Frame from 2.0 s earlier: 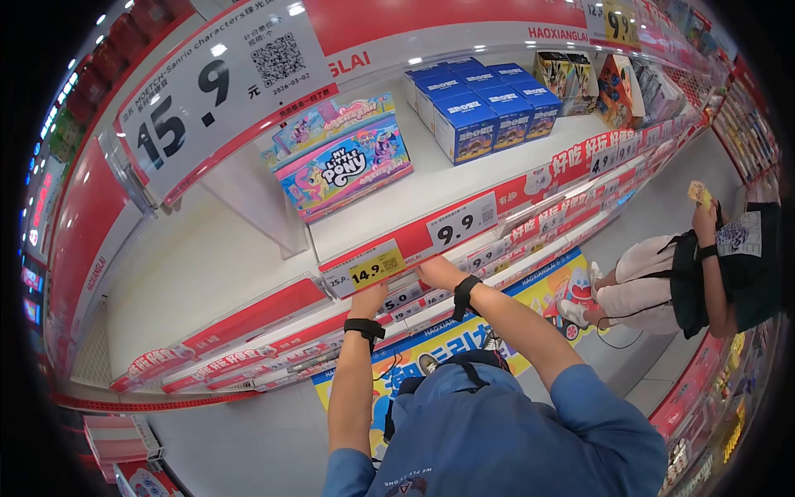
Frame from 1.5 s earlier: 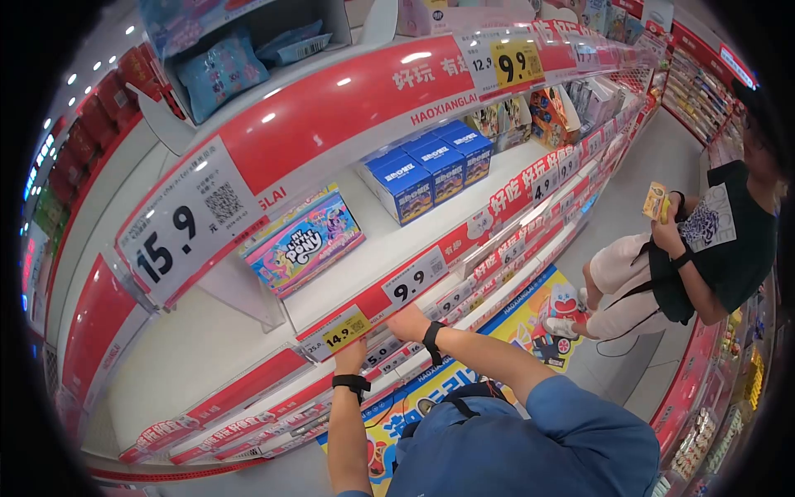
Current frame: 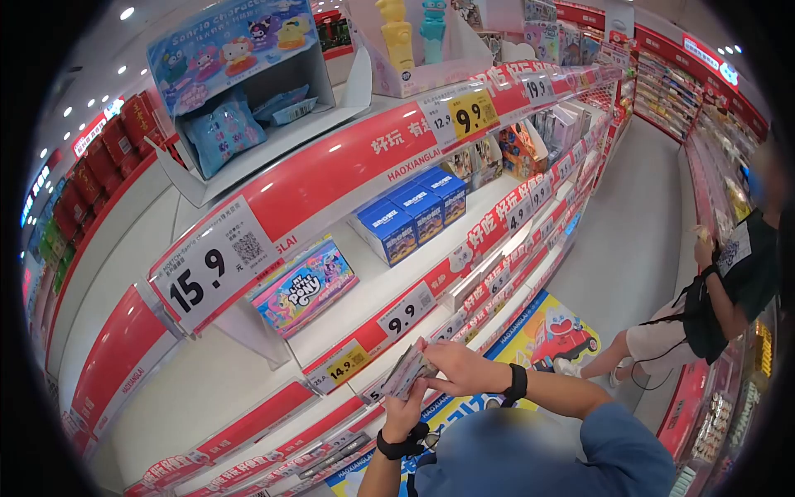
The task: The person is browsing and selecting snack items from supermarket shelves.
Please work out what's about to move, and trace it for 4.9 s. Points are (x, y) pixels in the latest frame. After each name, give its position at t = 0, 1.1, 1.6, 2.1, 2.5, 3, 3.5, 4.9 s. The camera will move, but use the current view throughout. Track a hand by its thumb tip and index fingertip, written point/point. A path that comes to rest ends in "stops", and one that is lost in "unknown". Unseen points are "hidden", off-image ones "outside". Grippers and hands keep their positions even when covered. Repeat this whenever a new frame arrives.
stack of cartoon card packs: (406, 370) (436, 310) (436, 301) (457, 294) (442, 300) (440, 305) (438, 297) (436, 292)
single Crayon Shin-chan card pack: hidden (442, 311) (507, 253) (516, 276) (486, 283) (503, 276) (492, 272) (488, 281)
left hand: (422, 378)/(416, 353) (434, 321)/(432, 304) (456, 303)/(443, 288) (473, 298)/(455, 285) (450, 308)/(434, 299) (442, 313)/(425, 304) (448, 302)/(432, 294) (448, 296)/(437, 286)
right hand: (423, 384)/(417, 362) (464, 308)/(460, 274) (512, 267)/(509, 255) (525, 281)/(520, 271) (497, 294)/(489, 280) (510, 288)/(506, 278) (501, 289)/(499, 267) (495, 296)/(493, 273)

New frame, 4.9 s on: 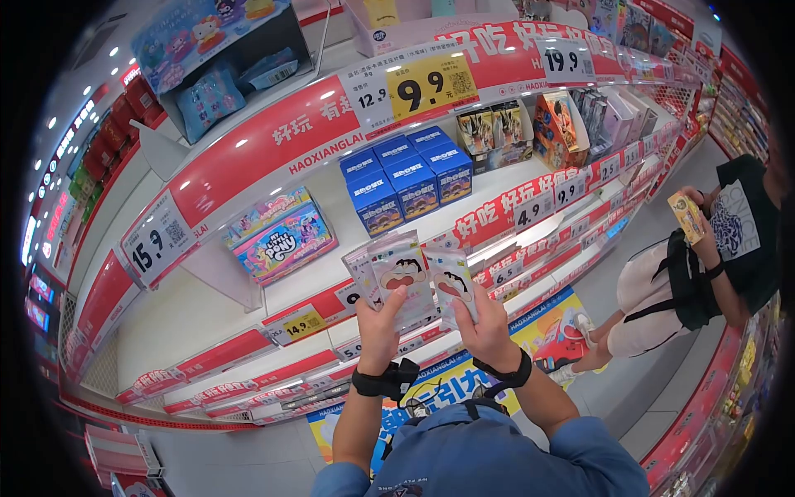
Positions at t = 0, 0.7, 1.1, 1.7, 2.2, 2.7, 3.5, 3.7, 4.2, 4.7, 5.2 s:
stack of cartoon card packs: (393, 281) (394, 280) (385, 280) (397, 285) (401, 292) (445, 284) (479, 272) (478, 275) (489, 280) (514, 288) (485, 309)
single Crayon Shin-chan card pack: (452, 286) (454, 277) (478, 296) (441, 287) (500, 279) (486, 286) (522, 272) (518, 273) (508, 284) (519, 291) (465, 311)
left hand: (402, 289)/(398, 274) (402, 289)/(396, 273) (395, 290)/(390, 275) (409, 302)/(400, 279) (393, 307)/(395, 289) (455, 298)/(451, 283) (481, 286)/(475, 272) (479, 289)/(473, 276) (489, 296)/(484, 283) (521, 299)/(520, 288) (499, 328)/(496, 314)
right hand: (455, 304)/(460, 278) (458, 298)/(464, 273) (475, 313)/(482, 290) (445, 301)/(441, 288) (498, 292)/(492, 279) (488, 296)/(480, 286) (524, 283)/(514, 274) (521, 284)/(511, 275) (512, 293)/(502, 282) (542, 303)/(551, 275) (490, 345)/(482, 295)

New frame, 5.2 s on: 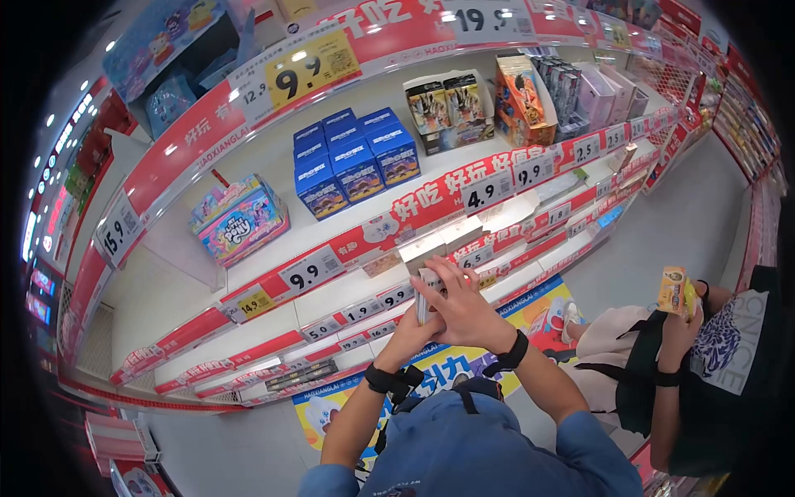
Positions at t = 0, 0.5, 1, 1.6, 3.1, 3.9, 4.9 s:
stack of cartoon card packs: (426, 296) (392, 317) (342, 318) hidden hidden hidden (321, 296)
single Crayon Shin-chan card pack: (408, 297) (369, 310) (342, 319) hidden hidden hidden hidden
left hand: (443, 317)/(444, 302) (410, 334)/(411, 318) (345, 318)/(353, 305) (311, 311)/(305, 302) (312, 318)/(309, 306) (305, 319)/(295, 319) (326, 314)/(322, 317)
right hand: (432, 334)/(413, 280) (398, 356)/(370, 309) (363, 326)/(361, 325) (332, 293)/(330, 289) (340, 297)/(344, 292) (356, 290)/(353, 280) (509, 264)/(508, 254)

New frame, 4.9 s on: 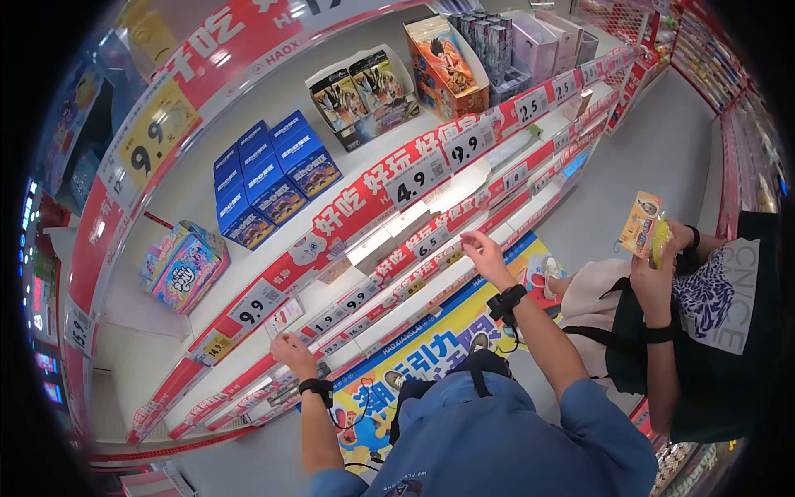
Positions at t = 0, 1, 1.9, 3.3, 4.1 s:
row of small white boxes: (388, 236) (389, 234) (384, 229) (391, 231) (401, 221)
left hand: (293, 333)/(290, 336) (362, 249)/(348, 254) (352, 249)/(346, 259) (322, 291)/(311, 259) (397, 253)/(375, 209)
right hand: (465, 245)/(463, 234) (419, 215)/(429, 211) (419, 217)/(427, 207) (430, 230)/(437, 205) (420, 229)/(427, 211)

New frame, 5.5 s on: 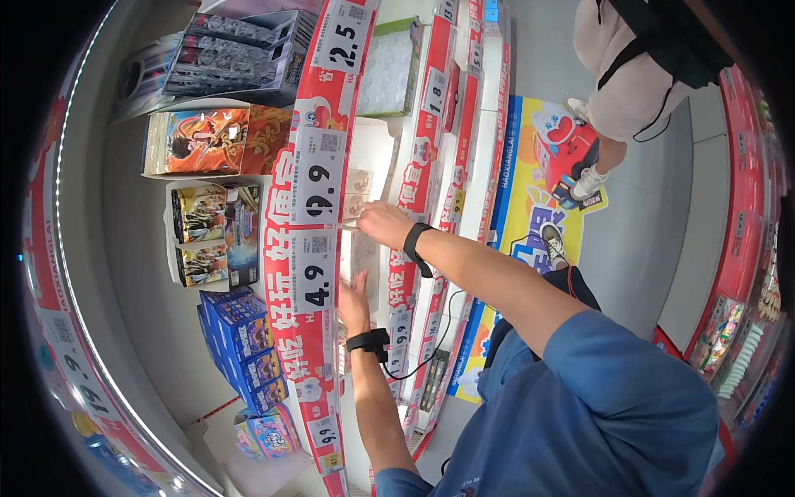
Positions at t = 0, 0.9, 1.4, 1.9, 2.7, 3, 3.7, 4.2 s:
row of small white boxes: (360, 258) (359, 253) hidden hidden hidden hidden hidden (346, 401)
left hand: (370, 276)/(330, 259) (370, 269)/(330, 258) (365, 270)/(342, 270) (376, 246)/(333, 255) (384, 241)/(351, 253) (403, 261)/(357, 269) (435, 371)/(400, 376) (469, 449)/(447, 456)
right hand: (369, 229)/(370, 230) (445, 158)/(438, 154) (428, 99)/(419, 91) (407, 73)/(409, 76) (403, 63)/(389, 58) (409, 52)/(393, 44) (429, 181)/(407, 175) (327, 378)/(280, 376)

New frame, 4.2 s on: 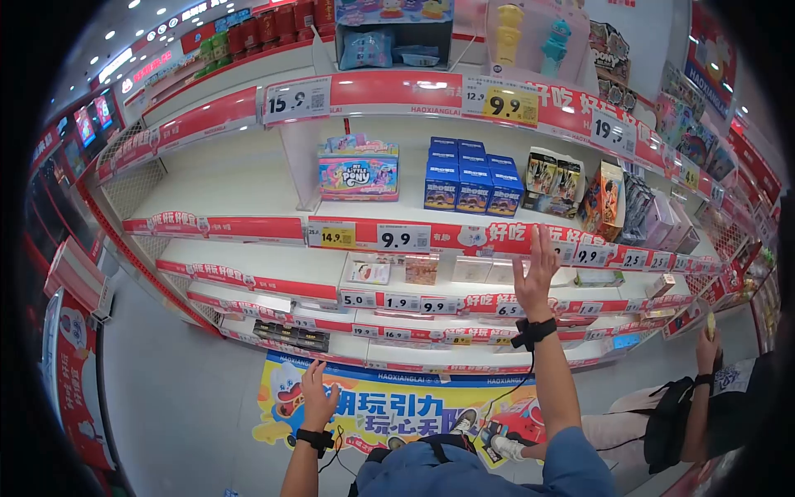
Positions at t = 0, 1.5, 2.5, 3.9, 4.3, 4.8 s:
left hand: (336, 387)/(324, 365) (441, 230)/(445, 217) (436, 208)/(440, 199) (427, 207)/(430, 201) (427, 207)/(426, 207) (431, 215)/(427, 216)
right hand: (516, 259)/(535, 232) (498, 197)/(514, 150) (498, 211)/(495, 162) (574, 176)/(598, 135) (529, 230)/(535, 219) (527, 227)/(532, 228)

